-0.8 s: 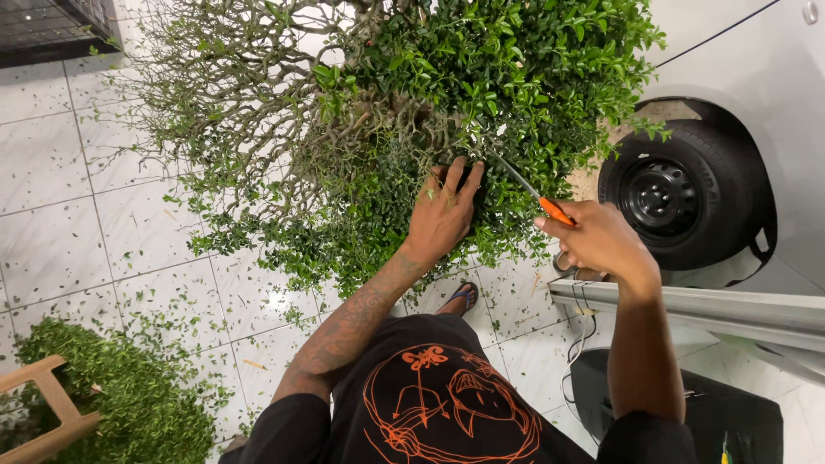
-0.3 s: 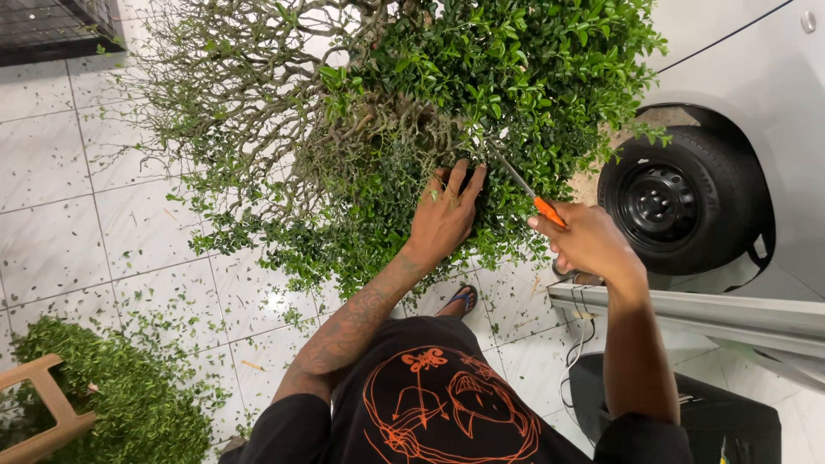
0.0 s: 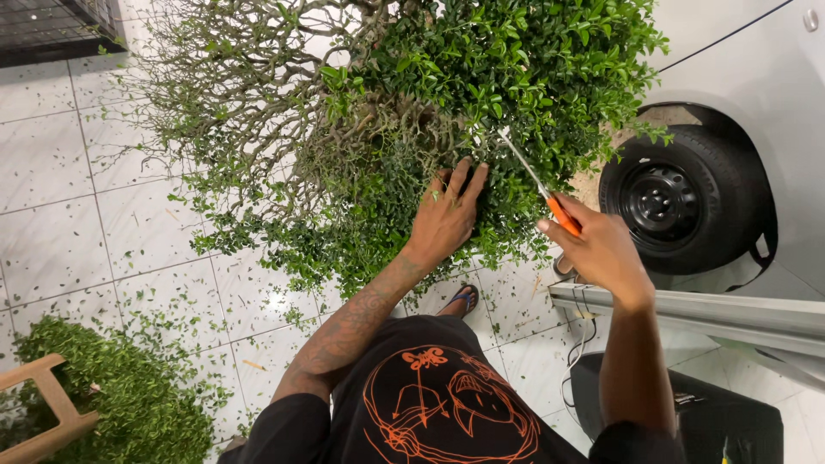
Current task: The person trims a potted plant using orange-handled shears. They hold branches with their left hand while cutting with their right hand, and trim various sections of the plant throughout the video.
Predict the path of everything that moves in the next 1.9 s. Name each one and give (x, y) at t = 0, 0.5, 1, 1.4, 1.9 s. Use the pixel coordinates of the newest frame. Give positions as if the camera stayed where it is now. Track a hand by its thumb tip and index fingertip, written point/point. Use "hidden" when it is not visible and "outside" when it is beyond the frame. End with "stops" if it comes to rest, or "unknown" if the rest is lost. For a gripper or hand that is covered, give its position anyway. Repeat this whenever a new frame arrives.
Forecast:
orange-handled shears: (545, 193) (541, 208) (531, 210) (535, 210) (526, 212)
right hand: (543, 224)/(549, 198) (550, 240)/(549, 201) (534, 240)/(534, 206) (532, 239)/(538, 203) (527, 241)/(528, 206)

